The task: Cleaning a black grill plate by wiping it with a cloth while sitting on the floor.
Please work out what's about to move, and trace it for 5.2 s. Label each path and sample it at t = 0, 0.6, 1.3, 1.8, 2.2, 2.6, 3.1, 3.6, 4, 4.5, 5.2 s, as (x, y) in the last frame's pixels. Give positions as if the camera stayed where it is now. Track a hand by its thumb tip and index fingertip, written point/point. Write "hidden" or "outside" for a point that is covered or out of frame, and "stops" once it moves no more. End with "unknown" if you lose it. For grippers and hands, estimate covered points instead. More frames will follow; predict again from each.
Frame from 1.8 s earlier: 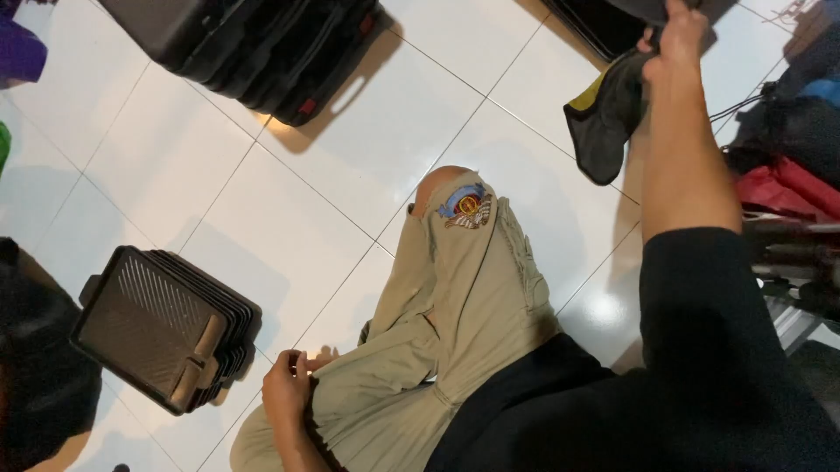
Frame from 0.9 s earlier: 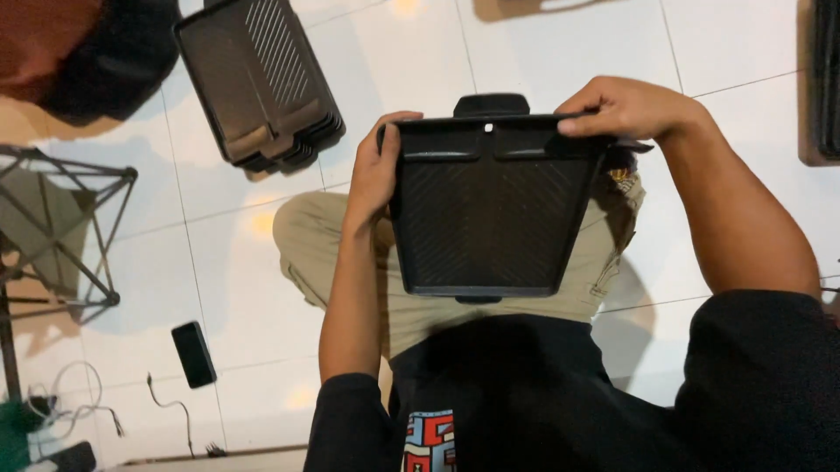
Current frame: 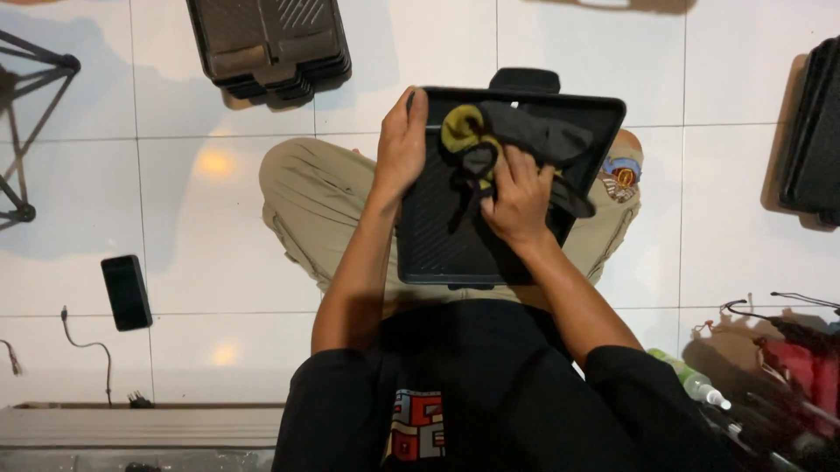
yellow-green and grey cloth: (512, 147) (494, 146) (512, 155) (525, 148) (515, 129) (553, 170) (551, 174) (546, 184) (542, 184) (508, 167) (498, 190)
left hand: (420, 94)/(439, 111) (419, 94)/(445, 106) (405, 100)/(446, 99) (406, 105)/(438, 101) (397, 127)/(448, 110) (392, 118)/(442, 97) (399, 112)/(431, 104) (398, 121)/(436, 112) (387, 129)/(424, 111) (401, 122)/(422, 86) (363, 131)/(441, 83)
right hand: (490, 185)/(498, 148) (436, 177)/(441, 147) (486, 159)/(496, 124) (489, 152)/(517, 111) (459, 143)/(485, 90) (458, 198)/(493, 148) (463, 194)/(513, 150) (465, 210)/(504, 171) (463, 207)/(494, 166) (455, 172)/(480, 122) (420, 215)/(428, 166)

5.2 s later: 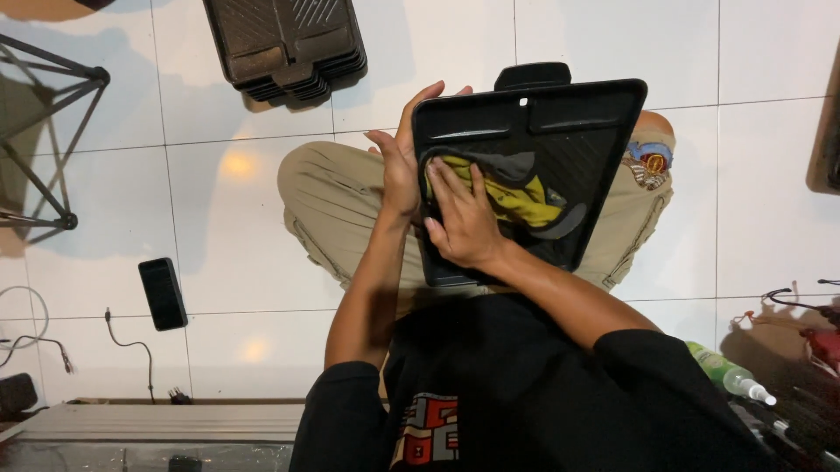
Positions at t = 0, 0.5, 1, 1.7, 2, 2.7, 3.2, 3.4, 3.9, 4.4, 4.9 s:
yellow-green and grey cloth: (505, 190) (494, 183) (484, 187) (505, 170) (507, 180) (491, 205) (483, 226) (563, 154) (542, 181) (581, 123) (576, 139)
left hand: (365, 138)/(441, 86) (365, 134)/(444, 91) (377, 125)/(440, 102) (402, 121)/(425, 110) (414, 112)/(430, 104) (412, 109)/(427, 114) (400, 114)/(421, 125) (403, 112)/(422, 136) (411, 112)/(426, 138) (399, 122)/(410, 145) (414, 118)/(425, 140)
right hand: (427, 218)/(433, 168) (427, 204)/(423, 156) (428, 220)/(428, 176) (458, 188)/(470, 146) (458, 197)/(469, 153) (434, 258)/(433, 214) (441, 262)/(438, 233) (504, 176)/(535, 137) (472, 207)/(502, 165) (540, 119)/(596, 82) (499, 143)/(547, 95)

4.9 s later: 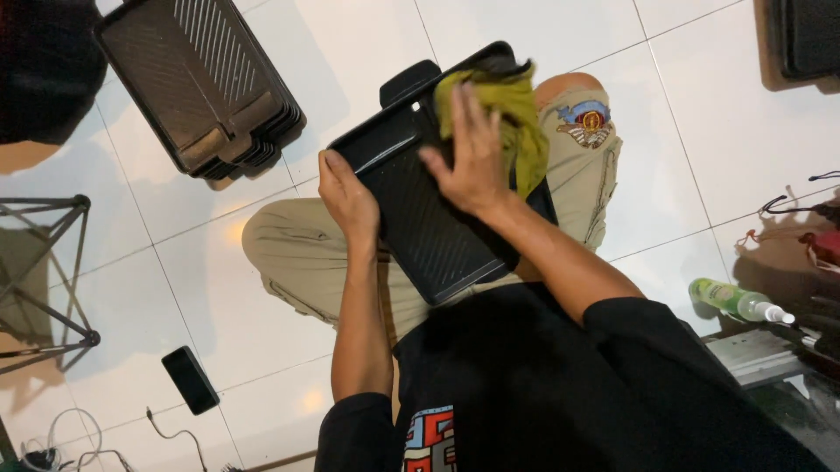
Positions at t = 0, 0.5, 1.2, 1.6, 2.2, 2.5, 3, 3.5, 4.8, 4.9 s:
yellow-green and grey cloth: (499, 121) (515, 155) (498, 119) (504, 118) (506, 133) (495, 131) (499, 135) (491, 128) (492, 169) (495, 190)
left hand: (330, 156)/(353, 169) (321, 158)/(346, 176) (322, 161)/(346, 166) (327, 164)/(347, 166) (325, 167)/(344, 175) (329, 165)/(351, 171) (317, 167)/(346, 182) stops
right hand: (425, 149)/(457, 88) (472, 192)/(504, 139) (499, 106)/(512, 62) (501, 43)/(491, 60) (485, 54)/(473, 57) (448, 66)/(442, 78) (503, 112)/(494, 104) (461, 118)/(471, 67) (467, 197)/(494, 142) (477, 222)/(496, 174)

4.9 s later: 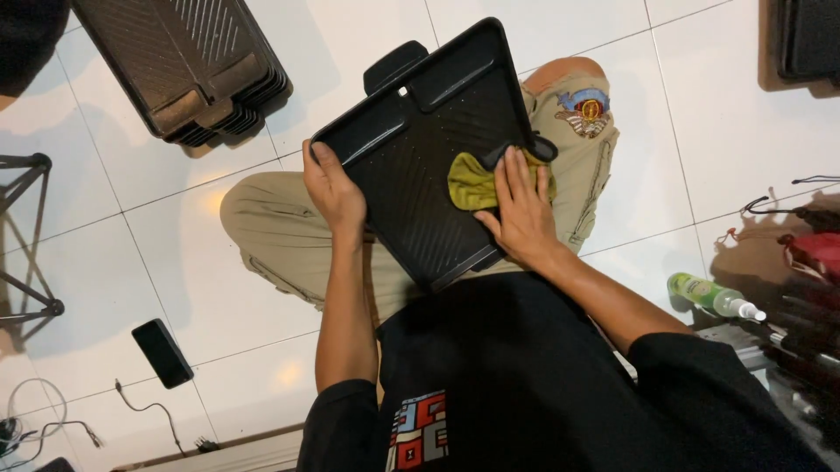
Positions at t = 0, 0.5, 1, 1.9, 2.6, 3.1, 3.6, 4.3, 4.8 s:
yellow-green and grey cloth: (493, 176) (511, 170) (499, 155) (504, 155) (496, 164) (503, 156) (504, 162) (497, 133) (492, 151)
left hand: (314, 144)/(346, 153) (317, 138)/(348, 150) (319, 143)/(347, 153) (334, 144)/(350, 152) (332, 148)/(348, 151) (341, 148)/(350, 150) (336, 151)/(351, 151) (335, 153)/(345, 142) (312, 152)/(345, 129)
right hand: (473, 208)/(496, 160) (452, 234)/(451, 179) (464, 166)/(491, 110) (423, 194)/(438, 133) (469, 176)/(498, 121) (446, 177)/(492, 108) (460, 174)/(510, 113) (466, 120)/(502, 74) (410, 170)/(437, 107)

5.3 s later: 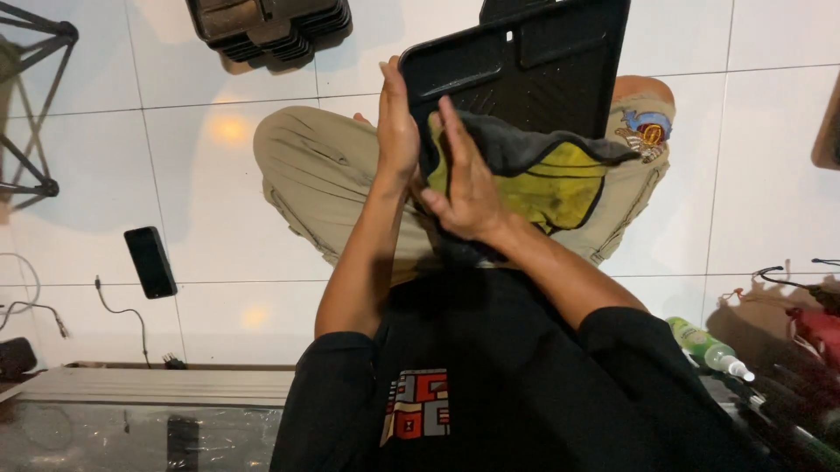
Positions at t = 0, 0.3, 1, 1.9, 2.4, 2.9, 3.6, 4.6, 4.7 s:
black grill plate: (509, 127) (495, 130) (510, 126) (444, 80) (541, 142) (506, 131) (509, 138) (469, 153) (475, 151)
yellow-green and grey cloth: (528, 173) (519, 186) (528, 180) (576, 54) (550, 65) (488, 81) (501, 169) (485, 142) (495, 116)
left hand: (385, 75)/(431, 64) (372, 73)/(399, 57) (387, 69)/(406, 67) (299, 156)/(316, 127) (449, 114)/(445, 66) (443, 23)/(451, 27) (426, 24)/(484, 2) (432, 24)/(466, 1) (445, 25)/(480, 1)
right hand: (425, 188)/(447, 120) (415, 219)/(425, 154) (428, 208)/(424, 161) (570, 77)/(658, 21) (609, 57)/(611, 41) (549, 72)/outside (426, 170)/(415, 132) (445, 145)/(453, 100) (433, 119)/(445, 61)

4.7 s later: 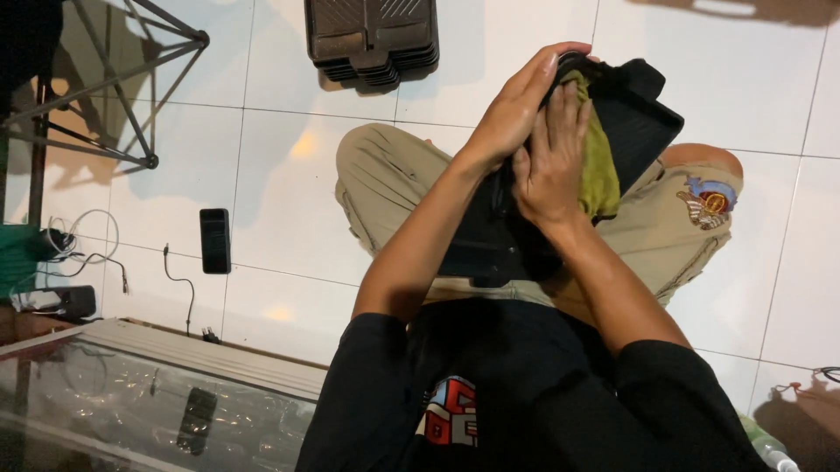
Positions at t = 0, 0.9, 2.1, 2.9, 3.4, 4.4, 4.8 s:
yellow-green and grey cloth: (575, 151) (553, 173) (545, 182) (561, 163) (567, 162) (593, 151) (610, 132)
left hand: (551, 61)/(586, 47) (475, 53)/(548, 42) (477, 62)/(532, 47) (508, 72)/(542, 48) (521, 81)/(540, 55) (487, 69)/(538, 50) (507, 83)/(543, 54)
right hand: (516, 143)/(540, 94) (470, 181)/(486, 138) (507, 202)/(520, 170) (495, 151)/(520, 109) (508, 152)/(548, 104) (570, 140)/(621, 120) (590, 110)/(633, 79)

